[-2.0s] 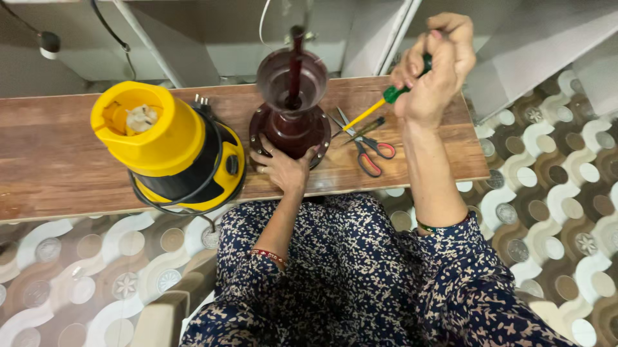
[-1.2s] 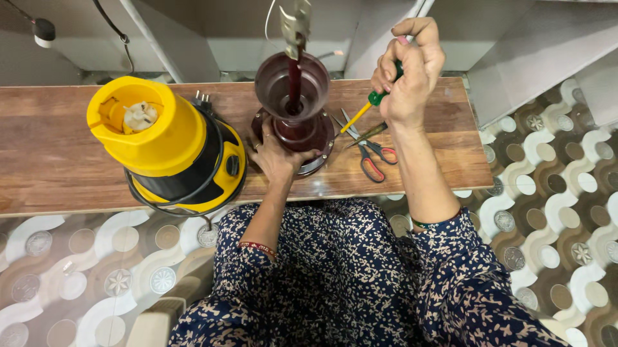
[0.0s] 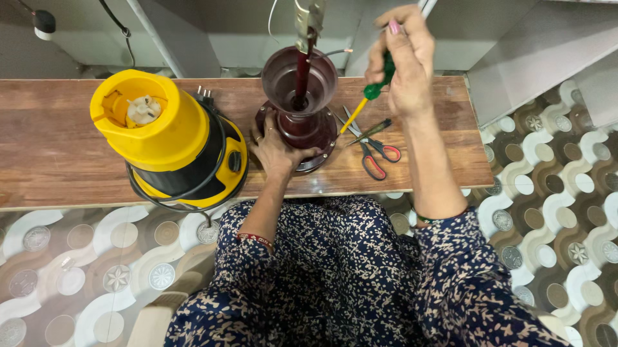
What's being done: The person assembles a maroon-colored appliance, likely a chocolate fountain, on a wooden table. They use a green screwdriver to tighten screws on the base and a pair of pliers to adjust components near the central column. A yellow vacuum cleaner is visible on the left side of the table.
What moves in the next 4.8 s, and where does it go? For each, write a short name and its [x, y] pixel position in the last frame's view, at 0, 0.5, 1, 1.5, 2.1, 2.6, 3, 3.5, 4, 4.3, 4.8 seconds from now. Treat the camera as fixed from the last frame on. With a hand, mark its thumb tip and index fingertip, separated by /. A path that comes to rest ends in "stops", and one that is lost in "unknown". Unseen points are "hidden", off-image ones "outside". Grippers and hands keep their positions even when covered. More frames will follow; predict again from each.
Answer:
maroon fan motor with rod and canopy: [297, 112] [305, 111] [308, 117] [307, 121] [311, 121] [289, 110] [293, 113] [297, 115] [298, 113] [293, 115] [309, 119]
green-handled screwdriver with yellow shaft: [369, 96] [354, 117] [341, 143] [347, 137] [354, 135] [369, 113] [370, 121] [365, 122] [363, 120] [367, 116] [360, 108]
left hand: [319, 153]/[272, 109] [306, 163]/[280, 97] [305, 167]/[287, 103] [306, 169]/[278, 101] [306, 168]/[279, 105] [318, 151]/[258, 119] [319, 152]/[258, 120] [318, 154]/[260, 120] [317, 156]/[261, 119] [299, 167]/[269, 99] [304, 170]/[282, 102]
right hand: [393, 25]/[381, 27] [368, 55]/[352, 76] [374, 86]/[357, 116] [389, 85]/[370, 107] [403, 77]/[381, 102] [420, 54]/[402, 77] [428, 58]/[401, 76] [421, 61]/[397, 77] [405, 59]/[379, 76] [383, 65]/[371, 41] [380, 35]/[369, 55]

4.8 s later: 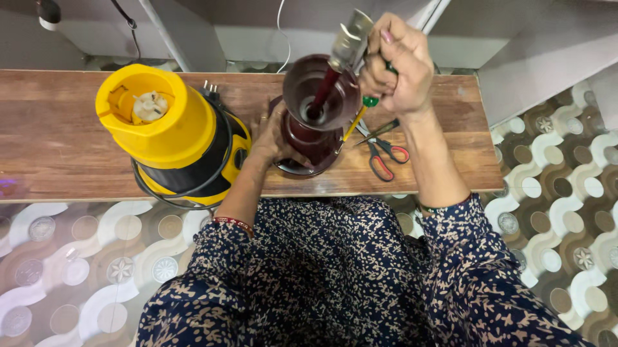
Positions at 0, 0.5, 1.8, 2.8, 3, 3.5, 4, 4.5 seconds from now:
maroon fan motor with rod and canopy: [313, 116] [315, 117] [304, 113] [283, 100] [286, 105] [293, 107] [286, 100] [282, 100]
green-handled screwdriver with yellow shaft: [367, 106] [337, 87] [377, 91] [372, 140] [355, 150] [352, 158] stops
small black-capped tester screwdriver: [380, 132] [380, 132] [380, 132] [380, 132] [380, 132] [379, 134] [366, 116] [358, 142]
left hand: [307, 167]/[286, 98] [304, 167]/[289, 102] [307, 160]/[273, 103] [313, 142]/[257, 111] [313, 147]/[261, 104] [315, 155]/[277, 103] [311, 152]/[270, 100] [310, 151]/[269, 100]
right hand: [391, 31]/[379, 52] [406, 57]/[383, 77] [458, 53]/[431, 64] [388, 143]/[397, 143] [365, 158]/[370, 150] [381, 137]/[385, 126] [368, 131]/[374, 133] [347, 139]/[353, 131]

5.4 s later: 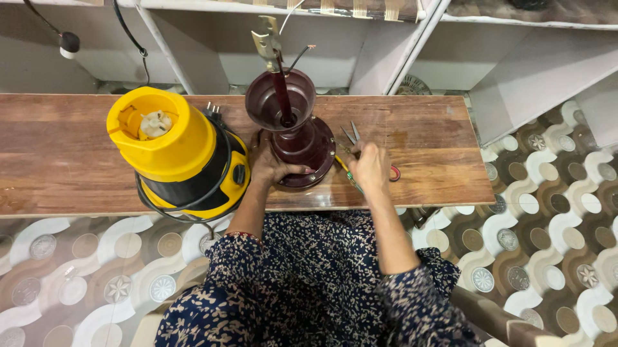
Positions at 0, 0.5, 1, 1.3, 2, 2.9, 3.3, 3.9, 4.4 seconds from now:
small black-capped tester screwdriver: [349, 154] [347, 150] [367, 152] [363, 145] [348, 153] [343, 154] [346, 152] [362, 135] [357, 134]
left hand: [309, 175]/[272, 127] [302, 176]/[270, 117] [310, 166]/[258, 124] [308, 173]/[262, 121] [311, 172]/[267, 124] [307, 175]/[269, 125] [313, 173]/[272, 127] [301, 135]/[275, 115] [298, 131]/[287, 117]
right hand: [350, 158]/[354, 149] [354, 157]/[358, 148] [361, 155]/[366, 148] [360, 142]/[366, 130] [349, 145]/[352, 135] [345, 144]/[348, 135] [345, 148]/[353, 143] [371, 132]/[377, 132] [369, 130]/[375, 130]

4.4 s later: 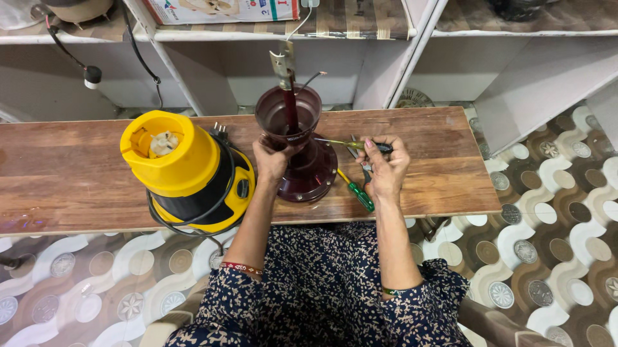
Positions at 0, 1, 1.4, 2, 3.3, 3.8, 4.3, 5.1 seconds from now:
small black-capped tester screwdriver: [356, 145] [350, 147] [356, 146] [354, 147] [351, 150] [349, 151] [343, 150] [336, 157]
left hand: [302, 145]/[291, 133] [318, 150]/[299, 137] [335, 177]/[285, 157] [315, 171]/[276, 137] [317, 184]/[271, 138] [316, 187]/[269, 146] [321, 177]/[273, 146] [320, 167]/[279, 141]
right hand: [368, 141]/[374, 141] [362, 143]/[366, 143] [368, 143]/[373, 142] [368, 142]/[372, 143] [365, 145]/[369, 143] [363, 145]/[366, 144] [351, 150]/[362, 147] [341, 152]/[344, 158]

